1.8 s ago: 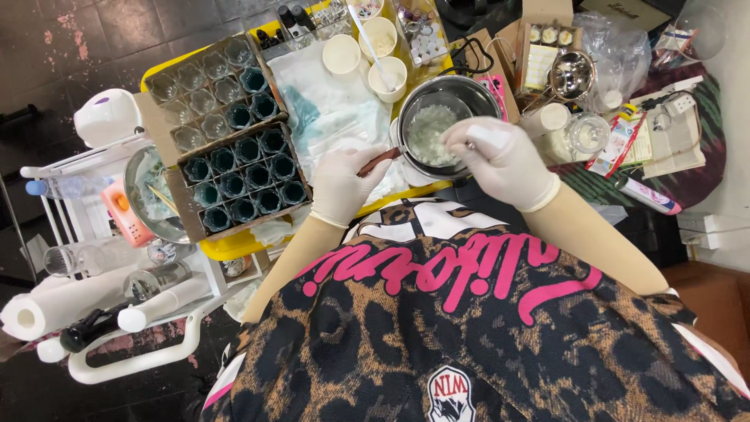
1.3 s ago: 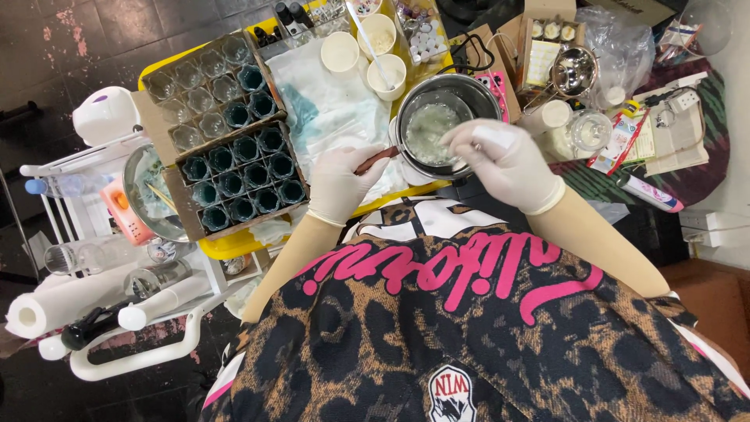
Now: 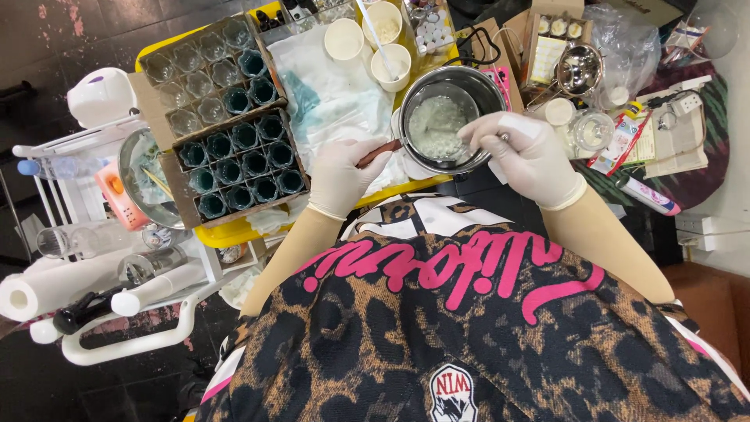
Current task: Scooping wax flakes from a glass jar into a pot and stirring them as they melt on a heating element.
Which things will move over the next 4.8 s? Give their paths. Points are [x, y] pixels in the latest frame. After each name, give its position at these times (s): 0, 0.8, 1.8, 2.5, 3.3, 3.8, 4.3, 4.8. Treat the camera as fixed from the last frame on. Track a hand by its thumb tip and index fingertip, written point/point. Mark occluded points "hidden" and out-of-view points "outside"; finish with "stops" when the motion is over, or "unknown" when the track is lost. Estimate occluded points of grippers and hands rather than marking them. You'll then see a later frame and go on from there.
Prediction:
thin metal stirring spoon: [473, 141] [463, 149] [460, 143] [461, 138] [468, 128] [464, 106] [484, 112] [473, 137]
right hand: [483, 141]/[477, 148] [485, 141]/[477, 148] [473, 140]/[467, 145] [457, 137]/[453, 141] [465, 120]/[466, 124] [465, 103]/[462, 105] [493, 105]/[488, 109] [480, 134]/[481, 132]

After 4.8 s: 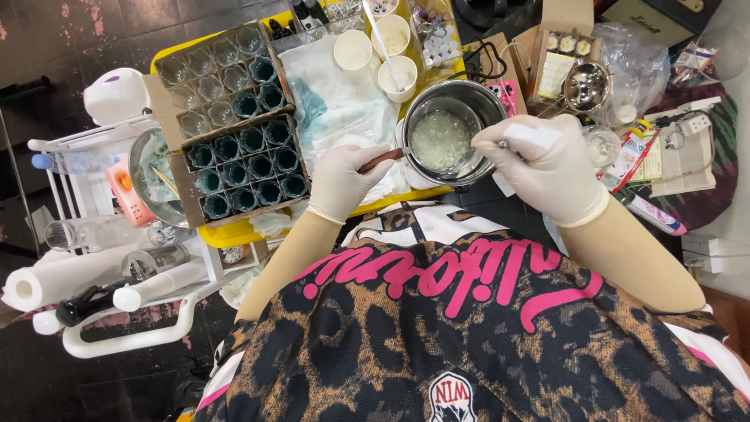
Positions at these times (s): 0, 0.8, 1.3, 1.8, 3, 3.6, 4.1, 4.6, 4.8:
thin metal stirring spoon: [477, 145] [470, 145] [457, 153] [454, 154] [450, 141] [451, 148] [448, 151] [449, 155] [462, 130]
right hand: [484, 143]/[485, 141] [471, 143]/[467, 142] [463, 151]/[455, 153] [460, 152]/[451, 153] [453, 146]/[447, 146] [452, 156]/[446, 155] [452, 158]/[445, 159] [453, 156]/[448, 158] [465, 135]/[458, 137]

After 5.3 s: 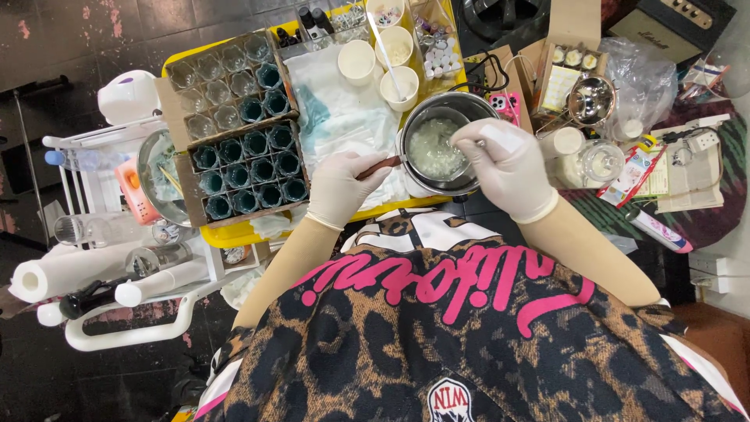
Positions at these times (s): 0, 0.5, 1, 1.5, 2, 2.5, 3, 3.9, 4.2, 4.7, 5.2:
thin metal stirring spoon: [463, 147] [471, 129] [471, 124] [469, 133] [479, 152] [477, 155] [476, 151] [474, 149] [456, 160] [454, 159] [459, 152]
right hand: [463, 140]/[461, 141] [490, 121]/[480, 128] [499, 109]/[489, 118] [488, 120]/[479, 127] [494, 138]/[486, 143] [488, 142]/[483, 148] [483, 144]/[479, 148] [474, 141]/[474, 146] [458, 160]/[452, 162] [457, 161]/[453, 166] [462, 152]/[453, 157]

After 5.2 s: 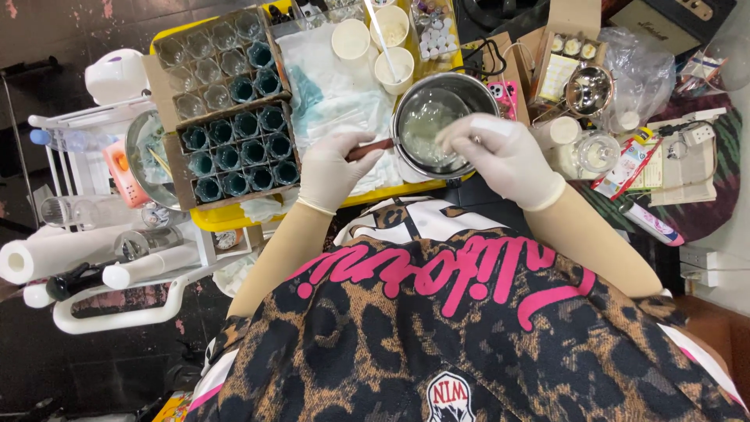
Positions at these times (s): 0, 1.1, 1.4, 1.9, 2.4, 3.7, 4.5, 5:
small steel melting pot with wooden handle: [429, 127] [420, 107] stops
thin metal stirring spoon: [455, 141] [468, 78] [446, 117] [451, 115] [461, 108] [452, 132] [470, 117] [455, 110]
left hand: [379, 153]/[371, 137] [353, 120]/[349, 119] stops
right hand: [458, 141]/[449, 146] [474, 85]/[466, 85] [445, 118]/[438, 120] [450, 113]/[445, 118] [461, 104]/[457, 109] [454, 131]/[446, 136] [473, 113]/[469, 112] [455, 111]/[451, 112]

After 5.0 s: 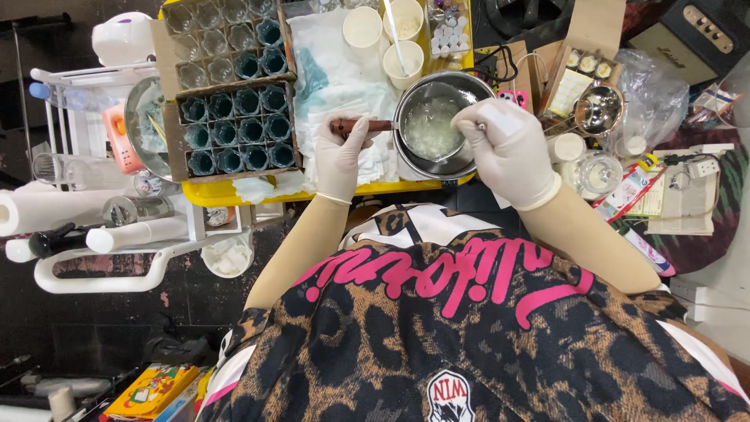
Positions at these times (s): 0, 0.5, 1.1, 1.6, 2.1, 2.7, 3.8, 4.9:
thin metal stirring spoon: [461, 124] [466, 128] [480, 130] [477, 129] [465, 131] [470, 131] [458, 126] [466, 118]
right hand: [460, 125]/[457, 126] [468, 128]/[462, 129] [487, 123]/[477, 125] [496, 119]/[483, 123] [485, 122]/[473, 128] [488, 117]/[476, 127] [471, 123]/[458, 129] [488, 112]/[476, 112]

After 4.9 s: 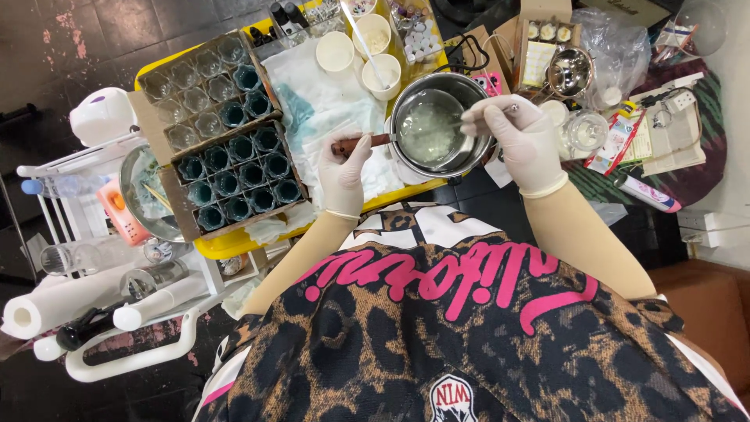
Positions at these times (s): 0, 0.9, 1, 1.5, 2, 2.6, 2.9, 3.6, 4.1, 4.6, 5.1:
thin metal stirring spoon: [471, 120] [456, 143] [448, 143] [445, 146] [446, 144] [456, 121] [452, 145] [471, 119] [474, 130] [454, 138] [467, 122]
right hand: [492, 109]/[479, 111] [469, 133]/[459, 131] [453, 140]/[443, 138] [447, 145]/[438, 143] [450, 144]/[438, 143] [464, 127]/[454, 123] [460, 140]/[450, 138] [499, 114]/[487, 114] [483, 122]/[472, 128] [475, 131]/[463, 132] [481, 121]/[470, 122]

